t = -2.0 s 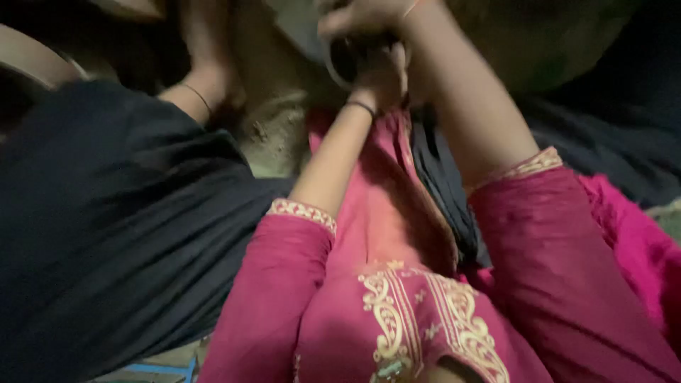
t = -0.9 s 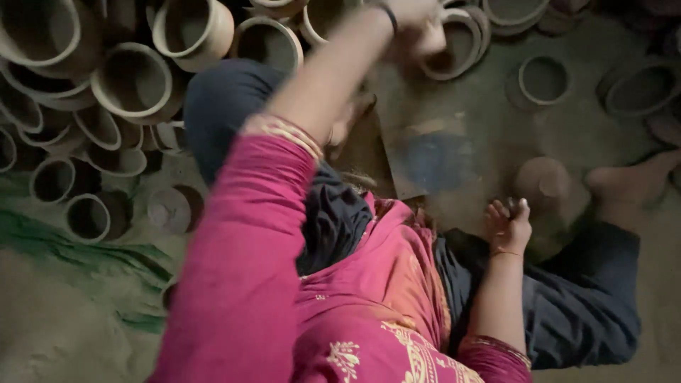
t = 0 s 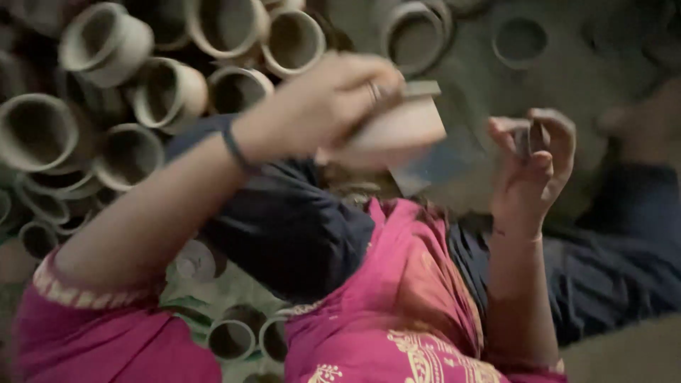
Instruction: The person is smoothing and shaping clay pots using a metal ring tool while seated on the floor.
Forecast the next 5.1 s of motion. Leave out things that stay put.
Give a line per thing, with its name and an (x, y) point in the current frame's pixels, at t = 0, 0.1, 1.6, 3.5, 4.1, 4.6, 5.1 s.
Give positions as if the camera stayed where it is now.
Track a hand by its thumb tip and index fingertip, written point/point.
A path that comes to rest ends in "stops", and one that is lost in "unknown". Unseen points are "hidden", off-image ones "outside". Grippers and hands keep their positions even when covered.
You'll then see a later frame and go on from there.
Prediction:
grey clay pot with reddish base: (392, 126) (406, 218) (385, 304) hidden (428, 248) (410, 250) (407, 248)
metal ring tool: (531, 139) (487, 166) (435, 288) hidden (478, 244) (490, 292) (493, 279)
left hand: (390, 84)/(386, 92) (412, 163)/(406, 181) (382, 268)/(377, 291) (358, 203)/(350, 174) (394, 231)/(425, 225) (381, 242)/(401, 232) (377, 247)/(399, 238)
right hand: (550, 154)/(529, 126) (517, 191)/(489, 138) (409, 302)/(411, 278) unknown

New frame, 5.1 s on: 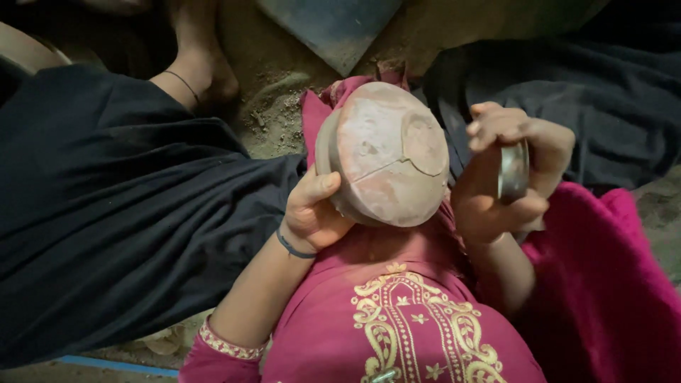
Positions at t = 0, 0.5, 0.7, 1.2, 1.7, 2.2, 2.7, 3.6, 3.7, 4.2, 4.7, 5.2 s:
grey clay pot with reddish base: (383, 155) (402, 189) (404, 187) (418, 187) (377, 161) (388, 183) (395, 195) (404, 163) (394, 155) (416, 197) (434, 161) (357, 139)
metal ring tool: (513, 170) (480, 219) (484, 212) (483, 155) (498, 166) (463, 232) (474, 225) (472, 135) (471, 124) (490, 179) (496, 84) (537, 90)
left hand: (335, 179)/(372, 140) (391, 264)/(416, 219) (411, 275)/(430, 245) (429, 271)/(436, 248) (321, 188)/(377, 142) (308, 185)/(372, 172) (388, 287)/(419, 239) (392, 293)/(424, 207) (348, 228)/(392, 162) (407, 287)/(425, 255) (382, 209)/(388, 203) (282, 128)/(328, 111)
right hand: (510, 218)/(504, 141) (478, 254)/(479, 182) (486, 251)/(480, 180) (511, 162)/(462, 131) (501, 162)/(474, 122) (434, 268)/(463, 197) (468, 262)/(466, 191) (451, 107)/(430, 107) (483, 135)/(453, 109) (485, 182)/(465, 134) (512, 93)/(472, 64) (532, 123)/(525, 69)

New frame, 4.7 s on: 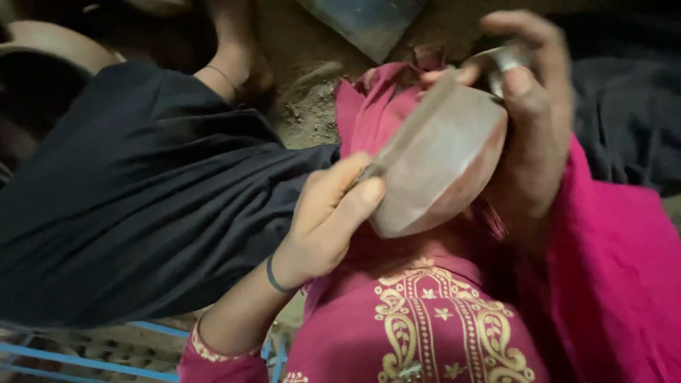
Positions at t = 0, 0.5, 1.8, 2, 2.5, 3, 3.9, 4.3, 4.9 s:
grey clay pot with reddish base: (436, 157) (365, 136) (385, 174) (375, 183) (399, 173) (384, 156) (375, 156) (382, 152) (367, 154)
metal ring tool: (500, 68) (553, 70) (469, 166) (431, 181) (502, 56) (384, 184) (396, 184) (382, 179) (387, 185)
left hand: (385, 209)/(395, 201) (290, 131)/(334, 109) (312, 182)/(351, 176) (330, 171)/(368, 175) (336, 149)/(380, 147) (346, 190)/(353, 153) (340, 173)/(365, 146) (355, 190)/(357, 152) (320, 203)/(376, 161)
right hand: (514, 78)/(474, 47) (545, 109)/(540, 46) (482, 203)/(455, 113) (425, 227)/(395, 151) (543, 76)/(476, 33) (369, 202)/(375, 134) (364, 206)/(370, 140) (354, 201)/(364, 132) (349, 204)/(364, 139)

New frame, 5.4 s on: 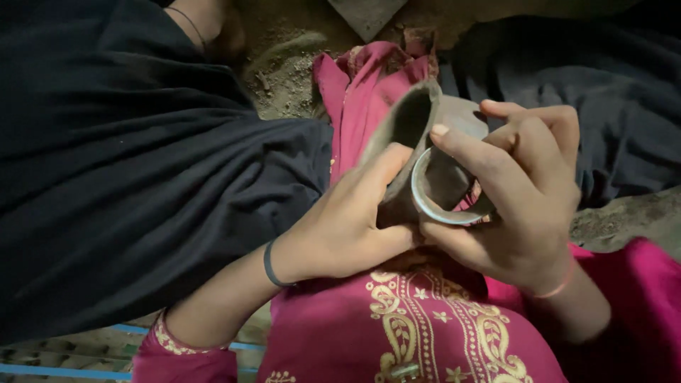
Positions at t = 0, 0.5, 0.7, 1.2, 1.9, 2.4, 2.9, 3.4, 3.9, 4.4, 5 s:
grey clay pot with reddish base: (426, 149) (429, 139) (434, 150) (440, 160) (489, 134) (436, 151) (432, 147) (433, 149) (427, 143) (415, 137) (385, 113)
metal ring tool: (453, 185) (499, 210) (494, 208) (519, 224) (615, 272) (476, 222) (473, 208) (461, 205) (445, 187) (495, 219) (449, 210)
left hand: (430, 249)/(430, 164) (424, 217)/(407, 152) (424, 230)/(429, 154) (414, 210)/(426, 128) (478, 241)/(447, 229) (402, 183)/(390, 216) (397, 173)/(375, 210) (392, 169)/(373, 204) (382, 154)/(367, 193) (341, 135)/(346, 182) (277, 93)/(325, 131)
right hand: (419, 203)/(444, 132) (447, 217)/(502, 143) (431, 220)/(494, 149) (466, 231)/(523, 166) (423, 225)/(542, 159) (390, 238)/(495, 145) (388, 213)/(478, 138) (388, 206)/(466, 138) (386, 207)/(451, 124) (435, 223)/(500, 150) (422, 227)/(485, 166)

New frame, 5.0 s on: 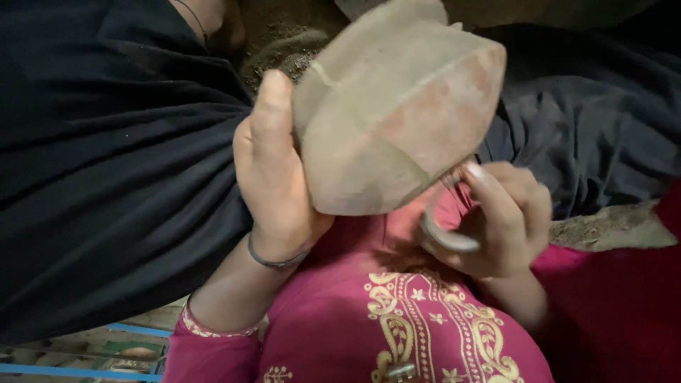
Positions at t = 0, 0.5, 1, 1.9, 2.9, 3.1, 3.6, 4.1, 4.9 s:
grey clay pot with reddish base: (396, 112) (434, 141) (450, 156) (466, 226) (455, 244) (454, 249) (439, 228) (436, 194) (428, 183)
metal ring tool: (455, 213) (483, 222) (508, 228) (543, 165) (582, 271) (554, 280) (536, 220) (428, 258) (456, 236)
left hand: (287, 87)/(334, 128) (332, 106)/(387, 112) (355, 126)/(400, 145) (387, 229)/(422, 205) (378, 241)/(427, 209) (397, 232)/(438, 219) (399, 216)/(432, 222) (408, 180)/(445, 176) (395, 155)/(441, 136)
right hand: (427, 229)/(494, 170) (411, 235)/(496, 188) (442, 217)/(547, 162) (594, 157)/(506, 110) (569, 304)/(571, 221) (531, 323)/(512, 259) (512, 269)/(488, 198) (423, 283)/(391, 240) (454, 255)/(433, 207)

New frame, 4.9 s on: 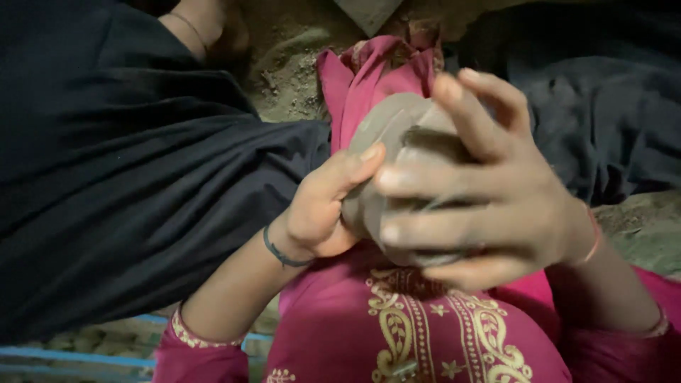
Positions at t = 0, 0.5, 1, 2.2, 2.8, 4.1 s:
grey clay pot with reddish base: (410, 179) (419, 182) (423, 170) (432, 168) (433, 177) (421, 172)
metal ring tool: (438, 232) hidden hidden (543, 209) (492, 257) (465, 249)
left hand: (374, 153)/(427, 129) (377, 165)/(422, 161) (385, 214)/(402, 210) (367, 168)/(417, 147) (409, 236)/(452, 205) (426, 247)/(450, 218)
right hand: (440, 251)/(412, 203) (445, 243)/(417, 185) (469, 198)/(444, 119) (530, 240)/(535, 156) (470, 275)/(523, 240) (438, 244)/(486, 205)

